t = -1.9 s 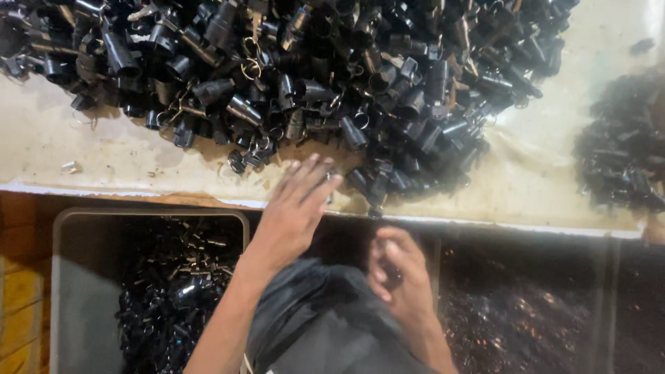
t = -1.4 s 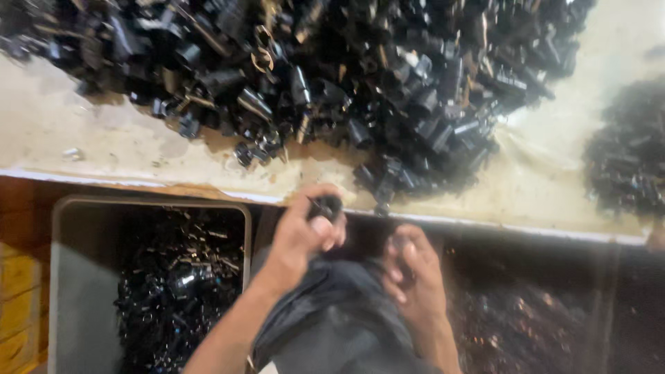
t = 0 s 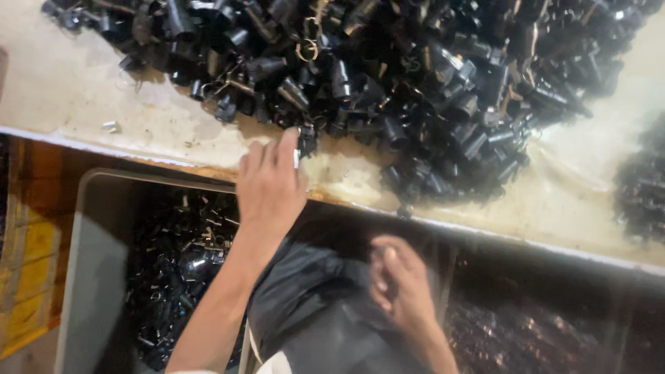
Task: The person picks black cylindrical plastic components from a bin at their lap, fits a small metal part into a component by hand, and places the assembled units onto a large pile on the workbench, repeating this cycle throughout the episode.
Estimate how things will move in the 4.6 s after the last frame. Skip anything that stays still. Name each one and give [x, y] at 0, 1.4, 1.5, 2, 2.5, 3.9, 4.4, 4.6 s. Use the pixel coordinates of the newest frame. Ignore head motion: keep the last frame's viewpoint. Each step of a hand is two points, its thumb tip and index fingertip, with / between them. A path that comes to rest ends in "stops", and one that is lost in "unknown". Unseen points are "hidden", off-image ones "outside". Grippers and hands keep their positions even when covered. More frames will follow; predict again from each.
black cylindrical lock housing: [300, 149] [261, 230] hidden hidden hidden hidden hidden hidden
black cylindrical lock housing: [392, 178] [392, 178] [392, 178] [353, 186] [364, 264] hidden hidden hidden
black cylindrical lock housing: hidden hidden hidden hidden hidden [399, 176] [341, 180] [334, 213]
handful of small metal parts: [388, 280] [370, 288] [368, 292] [405, 286] [411, 282] [408, 278] [416, 284] [419, 286]
left hand: [297, 163]/[291, 128] [277, 237]/[279, 231] [299, 230]/[301, 217] [364, 205]/[361, 192] [373, 275]/[387, 234] [396, 190]/[416, 161] [355, 199]/[344, 170] [340, 232]/[340, 198]
right hand: [390, 251]/[377, 245] [377, 256]/[361, 249] [372, 257]/[358, 255] [408, 258]/[402, 241] [390, 269]/[396, 253] [415, 256]/[406, 239] [478, 238]/[488, 226] [489, 258]/[494, 242]

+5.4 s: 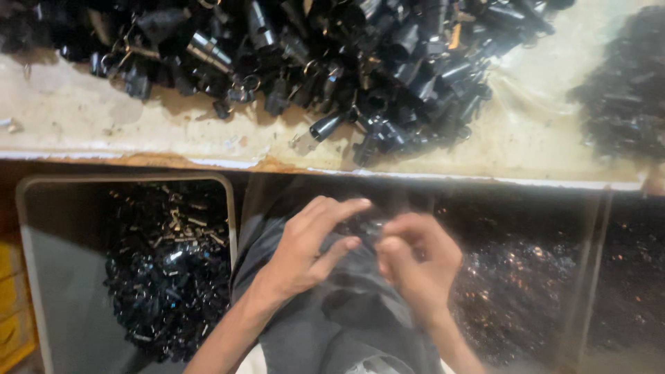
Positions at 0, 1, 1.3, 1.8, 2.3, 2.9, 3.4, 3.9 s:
black cylindrical lock housing: [326, 127] [326, 126] [328, 181] [342, 230] hidden hidden hidden hidden
black cylindrical lock housing: hidden hidden hidden hidden hidden [297, 146] [319, 228] [340, 236]
handful of small metal parts: [405, 249] [377, 234] [386, 234] [379, 241] [371, 232] [380, 220] [369, 230] [355, 234]
left hand: [354, 243]/[362, 202] [334, 140]/[313, 111] [331, 200]/[335, 170] [349, 242]/[358, 196] [274, 210]/[260, 194] [299, 144]/[283, 125] [337, 239]/[336, 209] [352, 249]/[350, 195]
right hand: [384, 232]/[383, 225] [383, 217]/[373, 193] [398, 220]/[384, 202] [360, 226]/[364, 220] [377, 213]/[363, 203] [389, 216]/[384, 201] [379, 228]/[375, 217] [352, 233]/[351, 229]

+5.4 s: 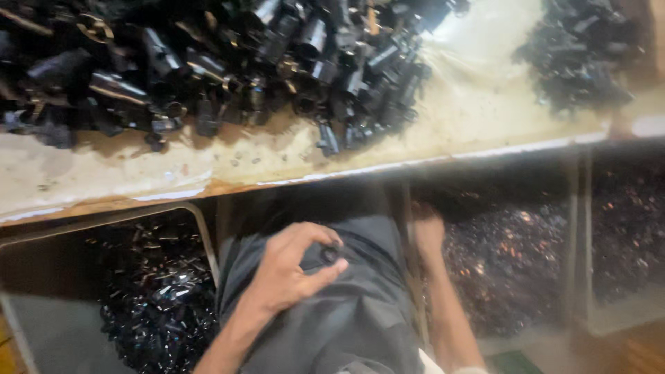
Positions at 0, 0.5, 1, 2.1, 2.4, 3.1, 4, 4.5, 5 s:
black cylindrical lock housing: [328, 252] [326, 261] [295, 226] hidden hidden hidden hidden hidden hidden
black cylindrical lock housing: hidden hidden hidden hidden [291, 232] [305, 242] hidden hidden hidden
black cylindrical lock housing: [328, 138] [328, 138] [328, 138] [328, 138] [328, 138] [328, 138] [328, 138] [283, 195] [305, 239]
handful of small metal parts: hidden hidden hidden [353, 251] [353, 251] [344, 249] [336, 255] [359, 248] [346, 249]
left hand: [341, 263]/[325, 246] [339, 269]/[325, 252] [309, 233]/[299, 215] [260, 209]/[249, 190] [302, 236]/[299, 217] [315, 250]/[305, 206] [273, 232]/[282, 209] [278, 210]/[293, 180] [310, 252]/[306, 212]
right hand: [405, 202]/[408, 198] [416, 208]/[414, 202] [421, 209]/[417, 197] [355, 222]/[343, 210] [353, 225]/[341, 208] [317, 237]/[317, 231] [329, 233]/[312, 226] [365, 226]/[355, 209] [319, 245]/[324, 230]

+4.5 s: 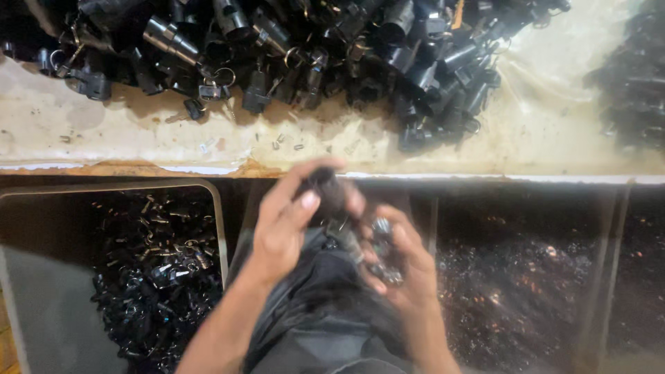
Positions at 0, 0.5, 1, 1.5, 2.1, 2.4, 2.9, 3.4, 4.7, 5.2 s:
black cylindrical lock housing: [325, 189] [334, 240] [318, 239] hidden hidden hidden hidden hidden hidden hidden
black cylindrical lock housing: hidden hidden hidden hidden [227, 82] [241, 87] [337, 230] [312, 225] hidden hidden
handful of small metal parts: [384, 258] [376, 258] [346, 258] [361, 254] [409, 232] [365, 254] [392, 229] [363, 243] [355, 242] [381, 253]
left hand: [318, 204]/[337, 175] [335, 254]/[340, 211] [315, 242]/[316, 222] [252, 188]/[249, 174] [269, 99]/[229, 67] [282, 96]/[256, 69] [331, 237]/[343, 215] [321, 237]/[317, 210] [201, 216]/[197, 212] [401, 156]/[420, 143]
right hand: [396, 236]/[386, 216] [347, 249]/[355, 233] [334, 232]/[331, 229] [361, 228]/[350, 216] [421, 210]/[414, 182] [369, 230]/[359, 207] [402, 209]/[391, 191] [346, 232]/[348, 217] [343, 239]/[335, 231] [379, 238]/[374, 227]

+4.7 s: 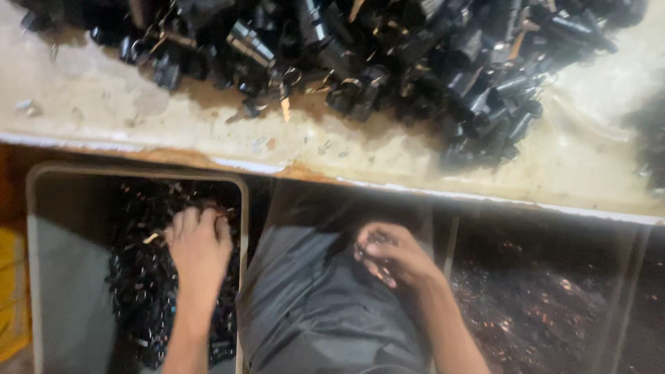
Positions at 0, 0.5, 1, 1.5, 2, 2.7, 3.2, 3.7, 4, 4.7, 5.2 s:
black cylindrical lock housing: hidden [452, 149] [394, 211] [373, 255] [361, 255] hidden hidden hidden hidden hidden hidden
black cylindrical lock housing: hidden hidden [471, 163] [471, 163] [471, 163] [471, 163] [397, 246] [386, 257] [368, 254] hidden hidden
black cylindrical lock housing: hidden hidden hidden hidden hidden hidden hidden hidden [403, 118] [401, 97] [366, 243]
handful of small metal parts: [376, 255] [402, 268] [439, 261] [414, 266] [391, 268] [389, 281] [425, 278] [427, 280] [397, 272] [412, 271] [410, 279]
left hand: [230, 211]/[226, 206] [439, 175]/[460, 165] [387, 217]/[404, 193] [376, 268]/[391, 221] [368, 264]/[368, 219] [391, 227]/[394, 204] [410, 259]/[401, 221] [384, 258]/[401, 231] [368, 265]/[373, 237] [415, 121]/[416, 90] [385, 250]/[392, 220]
right hand: [365, 250]/[357, 241] [402, 253]/[396, 242] [457, 247]/[442, 231] [384, 253]/[387, 244] [368, 249]/[369, 248] [391, 242]/[380, 230] [442, 257]/[423, 242] [399, 261]/[406, 251] [387, 244]/[382, 240] [415, 252]/[410, 230] [416, 255]/[412, 242]

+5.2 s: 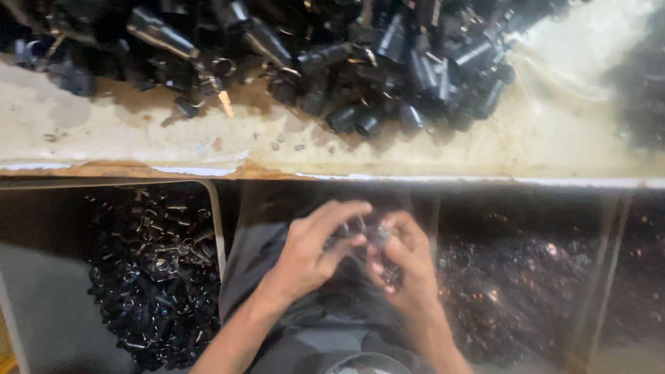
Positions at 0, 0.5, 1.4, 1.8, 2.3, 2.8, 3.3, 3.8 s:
black cylindrical lock housing: [345, 117] [345, 117] [310, 138] [332, 237] [332, 247] hidden hidden hidden
black cylindrical lock housing: [370, 123] [370, 123] [370, 123] [370, 123] [370, 123] [370, 123] [370, 123] [320, 156]
handful of small metal parts: [388, 265] [381, 253] [383, 257] [383, 260] [365, 258] [382, 254] [390, 248] [400, 249]
left hand: [359, 239]/[363, 207] [342, 252]/[351, 215] [326, 162]/[303, 131] [351, 246]/[349, 208] [334, 256]/[337, 227] [243, 210]/[236, 198] [293, 204]/[294, 185] [310, 177]/[322, 140]
right hand: [391, 240]/[389, 226] [353, 240]/[354, 233] [384, 232]/[376, 207] [383, 240]/[380, 220] [356, 234]/[346, 232] [389, 225]/[378, 215] [398, 218]/[384, 201] [417, 225]/[399, 208]

